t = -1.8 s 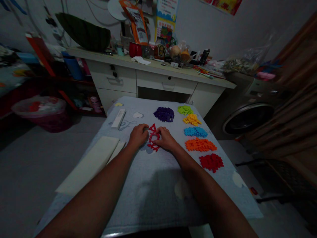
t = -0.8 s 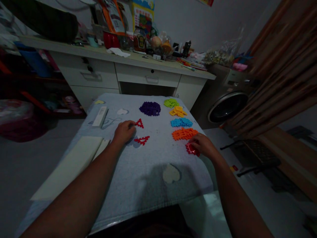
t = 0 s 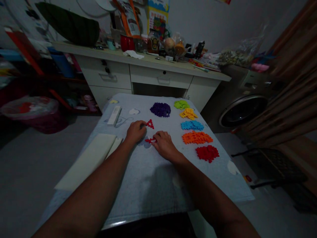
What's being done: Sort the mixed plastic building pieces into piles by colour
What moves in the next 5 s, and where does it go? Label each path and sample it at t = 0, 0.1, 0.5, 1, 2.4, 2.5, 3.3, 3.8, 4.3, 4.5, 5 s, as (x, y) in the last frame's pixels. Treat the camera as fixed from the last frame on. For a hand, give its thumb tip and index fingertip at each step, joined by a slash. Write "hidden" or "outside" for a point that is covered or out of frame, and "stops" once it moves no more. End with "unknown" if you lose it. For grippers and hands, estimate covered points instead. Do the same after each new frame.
red long triangular building piece: (151, 140) (151, 140) (160, 143) (204, 149) hidden hidden hidden hidden hidden hidden hidden
red small triangular building piece: (150, 124) (150, 124) (150, 124) (150, 124) (152, 124) (155, 125) (200, 149) hidden hidden hidden hidden
left hand: (144, 128)/(147, 125) (144, 128)/(147, 125) (144, 128)/(147, 125) (144, 129)/(147, 125) (142, 128)/(145, 122) (142, 128)/(145, 122) (143, 129)/(146, 125) (143, 129)/(146, 125) (144, 128)/(146, 126) (144, 125)/(144, 129) (144, 125)/(142, 130)
right hand: (151, 144)/(152, 138) (152, 144)/(152, 139) (165, 140)/(161, 141) (207, 147)/(206, 148) (152, 127)/(153, 123) (155, 128)/(154, 123) (205, 151)/(198, 148) (179, 148)/(175, 143) (163, 148)/(162, 142) (163, 148)/(162, 142) (187, 139)/(185, 135)

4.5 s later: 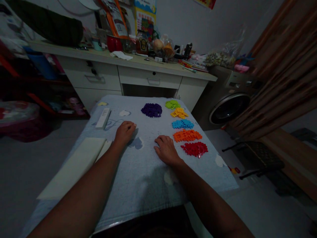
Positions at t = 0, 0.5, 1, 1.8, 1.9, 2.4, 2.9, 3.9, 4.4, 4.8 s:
bunch of red building pieces: (195, 149) (195, 149) (193, 149) (182, 150) (179, 149) (157, 134) (146, 128) (149, 128) (149, 128) (150, 125)
bunch of orange building pieces: (187, 136) (187, 136) (187, 136) (187, 136) (187, 136) (187, 136) (187, 136) (182, 136) (174, 138) (167, 139)
left hand: (135, 126)/(135, 130) (135, 126)/(133, 131) (135, 129)/(137, 128) (174, 164)/(174, 142) (175, 164)/(173, 140) (159, 141)/(156, 128) (145, 135)/(141, 122) (146, 133)/(147, 126) (147, 133)/(142, 124) (164, 151)/(163, 133)
right hand: (155, 148)/(154, 142) (177, 137)/(175, 134) (192, 144)/(200, 139) (179, 149)/(182, 145) (176, 148)/(178, 146) (154, 133)/(157, 136) (163, 138)/(163, 133) (184, 129)/(188, 125) unknown

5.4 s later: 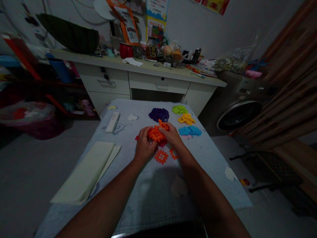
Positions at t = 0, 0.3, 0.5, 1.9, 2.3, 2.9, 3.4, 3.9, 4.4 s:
bunch of orange building pieces: (157, 134) (156, 139) (157, 136) (149, 134) (159, 155) stops
bunch of blue building pieces: (190, 132) (190, 132) (184, 131) (180, 137) (164, 129) (158, 141) (158, 141) (160, 137) (159, 133)
left hand: (154, 140)/(154, 129) (146, 132)/(146, 127) (155, 139)/(154, 133) (158, 143)/(160, 137) (158, 144)/(159, 141) (146, 134)/(147, 133) (149, 134)/(149, 133) (158, 140)/(155, 132) (151, 134)/(152, 132)
right hand: (160, 129)/(161, 126) (170, 129)/(169, 126) (187, 126)/(186, 124) (179, 142)/(178, 133) (161, 130)/(162, 123) (181, 141)/(180, 134) (166, 134)/(166, 129) (183, 115)/(188, 112) (180, 123)/(184, 116)

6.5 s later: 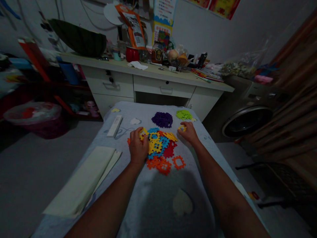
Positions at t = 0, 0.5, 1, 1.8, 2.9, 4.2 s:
bunch of yellow building pieces: (156, 140) (158, 144) (161, 147) (163, 146) (165, 149) (165, 149)
left hand: (145, 136)/(143, 128) (154, 143)/(153, 137) (153, 140)/(150, 136) (152, 140)/(153, 137) (152, 139)/(148, 134) (150, 139)/(150, 137)
right hand: (178, 130)/(179, 125) (168, 140)/(162, 133) (178, 143)/(175, 143) (172, 137)/(169, 137) (179, 138)/(178, 134) (164, 125)/(165, 115)

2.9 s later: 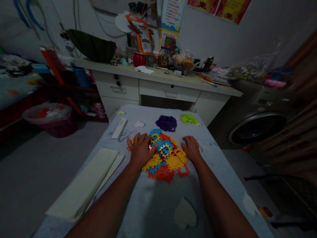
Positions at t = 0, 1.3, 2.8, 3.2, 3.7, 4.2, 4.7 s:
bunch of purple building pieces: (166, 123) (165, 122) (159, 151) (158, 153) (161, 150) (160, 148) (157, 148)
left hand: (156, 144)/(152, 138) (153, 143)/(153, 141) (156, 144)/(156, 140) (154, 141)/(155, 137) (158, 145)/(157, 140) (156, 142)/(155, 138) (147, 137)/(148, 136)
right hand: (183, 144)/(182, 139) (168, 129)/(169, 119) (170, 128)/(170, 121) (162, 132)/(163, 131) (164, 134)/(169, 125) (173, 137)/(175, 137) (158, 136)/(157, 136)

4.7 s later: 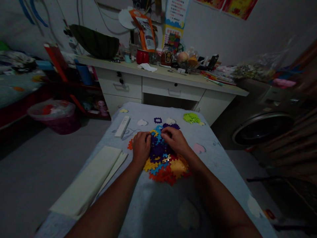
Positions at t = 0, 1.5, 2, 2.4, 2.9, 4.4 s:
bunch of purple building pieces: (161, 147) (161, 152) (159, 150) (160, 149) (168, 145) (175, 149)
bunch of green building pieces: (192, 118) (192, 118) (192, 118) (192, 118) (192, 118) (185, 126)
left hand: (150, 136)/(151, 135) (155, 144)/(157, 141) (155, 144)/(150, 136) (156, 142)/(153, 134) (161, 145)/(158, 140) (160, 143)/(160, 140)
right hand: (162, 135)/(161, 135) (164, 151)/(161, 140) (175, 143)/(174, 134) (165, 151)/(164, 147) (168, 144)/(167, 138) (180, 130)/(179, 121)

